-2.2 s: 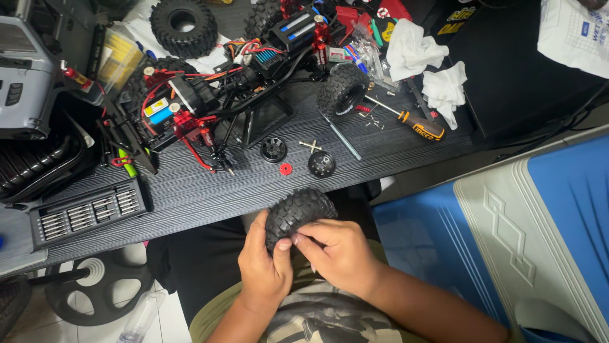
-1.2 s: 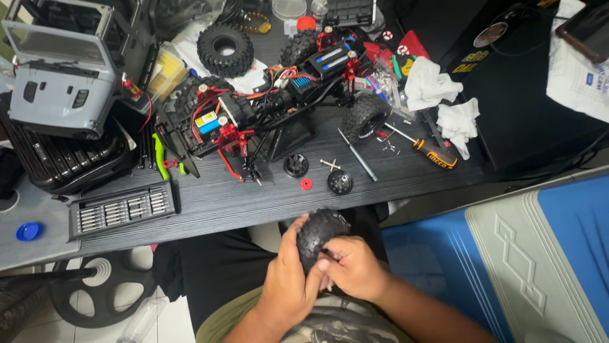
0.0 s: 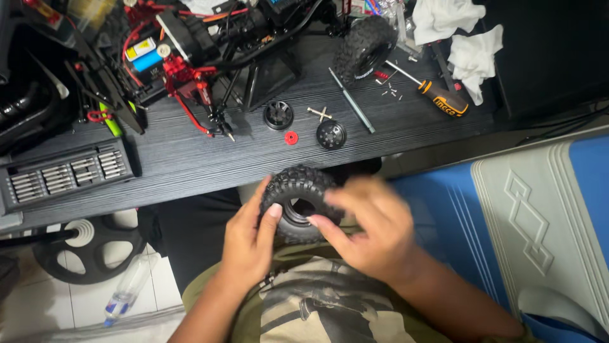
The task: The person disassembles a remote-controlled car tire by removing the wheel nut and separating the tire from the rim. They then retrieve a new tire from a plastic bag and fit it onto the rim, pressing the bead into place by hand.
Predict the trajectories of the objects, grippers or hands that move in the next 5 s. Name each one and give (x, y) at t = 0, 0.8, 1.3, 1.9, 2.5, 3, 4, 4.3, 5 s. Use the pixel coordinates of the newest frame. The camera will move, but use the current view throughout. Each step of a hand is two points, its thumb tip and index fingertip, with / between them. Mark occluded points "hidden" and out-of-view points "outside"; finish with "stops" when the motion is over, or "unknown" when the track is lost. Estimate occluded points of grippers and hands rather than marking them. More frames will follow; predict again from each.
plain black knobby tire: (300, 202) (305, 236) (304, 241) (301, 243) (304, 248) (300, 208) (300, 201) stops
silver rim ring with cream band: (299, 213) (305, 237) (303, 239) (300, 243) (304, 247) (303, 217) (310, 216) (309, 212) (312, 217)
left hand: (276, 207)/(268, 176) (287, 218)/(291, 208) (285, 221)/(288, 228) (288, 217)/(289, 219) (291, 221)/(296, 236) (286, 204)/(285, 199) (284, 203)/(274, 184) (295, 202)/(276, 175) (281, 194)/(275, 175)
right hand: (313, 217)/(330, 191) (306, 227)/(300, 192) (304, 215)/(298, 201) (307, 216)/(297, 211) (312, 220)/(307, 218) (303, 225)/(299, 230) (309, 216)/(304, 225) (308, 212)/(305, 225) (314, 222)/(308, 233)

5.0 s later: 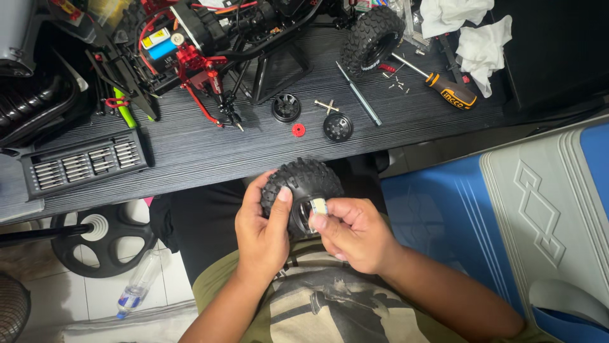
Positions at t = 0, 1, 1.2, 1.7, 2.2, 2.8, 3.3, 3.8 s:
plain black knobby tire: (301, 195) (274, 210) (261, 210) (216, 202) (238, 187) (274, 192) outside outside
silver rim ring with cream band: (316, 213) (344, 185) (317, 154) (259, 145) stops
left hand: (286, 191)/(280, 173) (253, 191)/(259, 179) (241, 194)/(245, 179) (193, 190)/(198, 174) (202, 165)/(253, 167) (258, 197)/(251, 172) (212, 165)/(208, 155) (230, 171)/(217, 162)
right hand: (318, 219)/(312, 229) (350, 205)/(341, 208) (318, 180)/(321, 175) (281, 175)/(269, 159) (280, 233)/(310, 121) (289, 246)/(270, 163) outside (200, 3)/outside

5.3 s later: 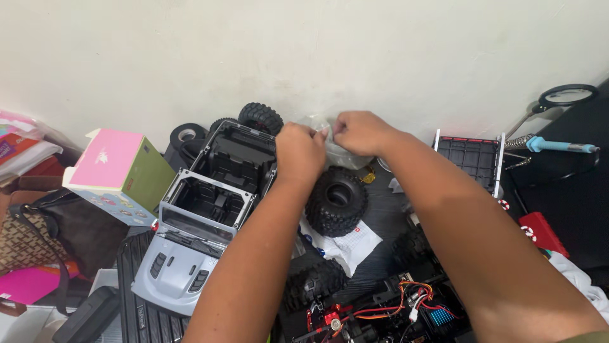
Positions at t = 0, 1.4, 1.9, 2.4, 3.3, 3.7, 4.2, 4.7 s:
black tire with white lettering: hidden (326, 118) (319, 120) (323, 129) (331, 114) (344, 145) (360, 225) (343, 201)
clear plastic bag: (333, 143) (335, 141) (331, 137) (330, 136) (334, 145) (351, 136) stops
gray RC jeep body shell: (211, 210) (211, 210) (211, 210) (211, 210) (211, 210) (211, 210) (235, 241) (223, 237)
left hand: (321, 136)/(316, 135) (315, 143)/(308, 119) (312, 152)/(302, 109) (309, 142)/(309, 114) (322, 145)/(305, 106) (277, 293)/(219, 230) (276, 274)/(213, 242) (258, 250)/(194, 231)
right hand: (339, 138)/(339, 132) (318, 121)/(321, 133) (317, 139)/(320, 122) (325, 151)/(334, 137) (329, 142)/(348, 124) (344, 177)/(356, 150) (359, 258)/(384, 236) (348, 230)/(359, 203)

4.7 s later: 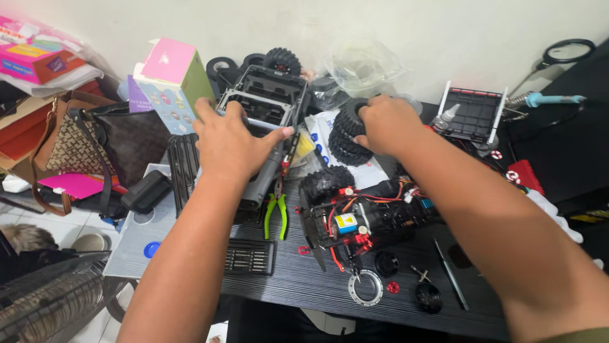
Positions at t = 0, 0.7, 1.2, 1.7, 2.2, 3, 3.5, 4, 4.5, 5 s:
black tire with white lettering: (356, 119) (370, 112) stops
gray RC jeep body shell: (259, 129) (257, 132) (229, 91) (201, 87) (202, 92) (237, 102) (240, 98) (246, 93) (247, 75) (249, 77)
clear parts case with yellow contents: (302, 150) (305, 147) (288, 157) (274, 123) (279, 117) (291, 100) (292, 102) (292, 115) (291, 105) (289, 102)
left hand: (288, 135)/(238, 117) (282, 135)/(232, 133) (238, 81)/(161, 58) (207, 66)/(158, 72) (205, 65)/(157, 79) (253, 96)/(210, 101) (261, 96)/(216, 108) (266, 91)/(221, 102) (273, 69)/(233, 83) (284, 73)/(236, 57)
right hand: (358, 144)/(370, 121) (308, 164)/(316, 130) (306, 169)/(301, 140) (282, 163)/(276, 100) (281, 148)/(273, 100) (287, 102)/(294, 96) (282, 90)/(281, 85) (292, 95)/(289, 104) (295, 94)/(294, 96) (291, 125)/(299, 92)

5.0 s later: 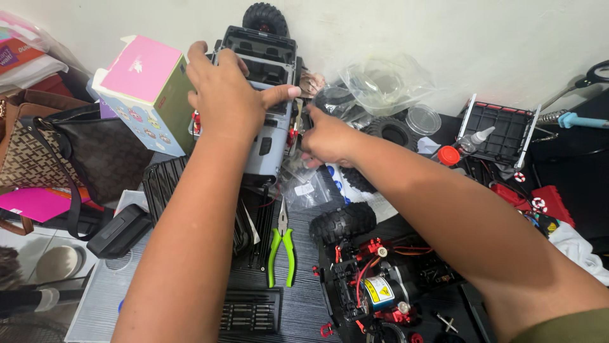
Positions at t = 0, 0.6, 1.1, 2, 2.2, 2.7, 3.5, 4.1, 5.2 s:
black tire with white lettering: (389, 133) (389, 133) (389, 133) (381, 129) (383, 127) (545, 294) outside outside outside
gray RC jeep body shell: (252, 95) (233, 153) stops
clear parts case with yellow contents: (298, 122) (295, 136) (295, 136) (295, 136) (295, 136) (295, 136) (295, 136) (295, 136) hidden
left hand: (295, 91)/(236, 68) (216, 145)/(148, 116) (253, 245)/(188, 218) outside/(269, 303) outside/(301, 295) (324, 302)/(325, 280) outside outside outside
right hand: (299, 147)/(307, 105) (303, 154)/(319, 107) (312, 165)/(321, 95) (384, 166)/(388, 128) (386, 155)/(391, 130) outside/(608, 342) outside outside outside

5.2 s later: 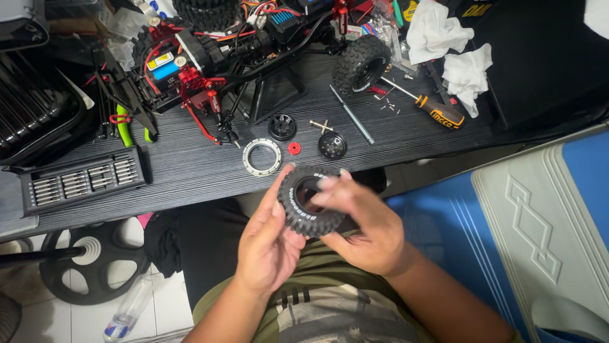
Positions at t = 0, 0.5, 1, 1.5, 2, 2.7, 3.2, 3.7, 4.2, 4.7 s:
silver rim ring with cream band: (262, 157) (262, 157) (262, 157) (262, 157) (262, 157) (312, 170) (294, 202) (289, 217) (299, 231) (301, 237)
black tire with white lettering: (311, 200) (311, 208) (302, 212) (319, 210) (232, 214) (230, 210) (266, 195) (275, 203) (287, 210) (292, 216)
left hand: (276, 206)/(290, 171) (273, 205)/(295, 178) (283, 210)/(299, 182) (298, 219)/(307, 198) (197, 220)/(231, 202) (198, 212)/(206, 186) (254, 206)/(244, 179) (272, 215)/(260, 187) (285, 221)/(287, 197) (286, 227)/(288, 195)
right hand: (315, 232)/(327, 190) (306, 244)/(331, 179) (294, 252)/(304, 192) (306, 240)/(330, 174) (287, 187)/(283, 164) (314, 192)/(311, 178) (299, 227)/(301, 215) (296, 246)/(304, 183) (308, 259)/(296, 182) (314, 262)/(296, 186)

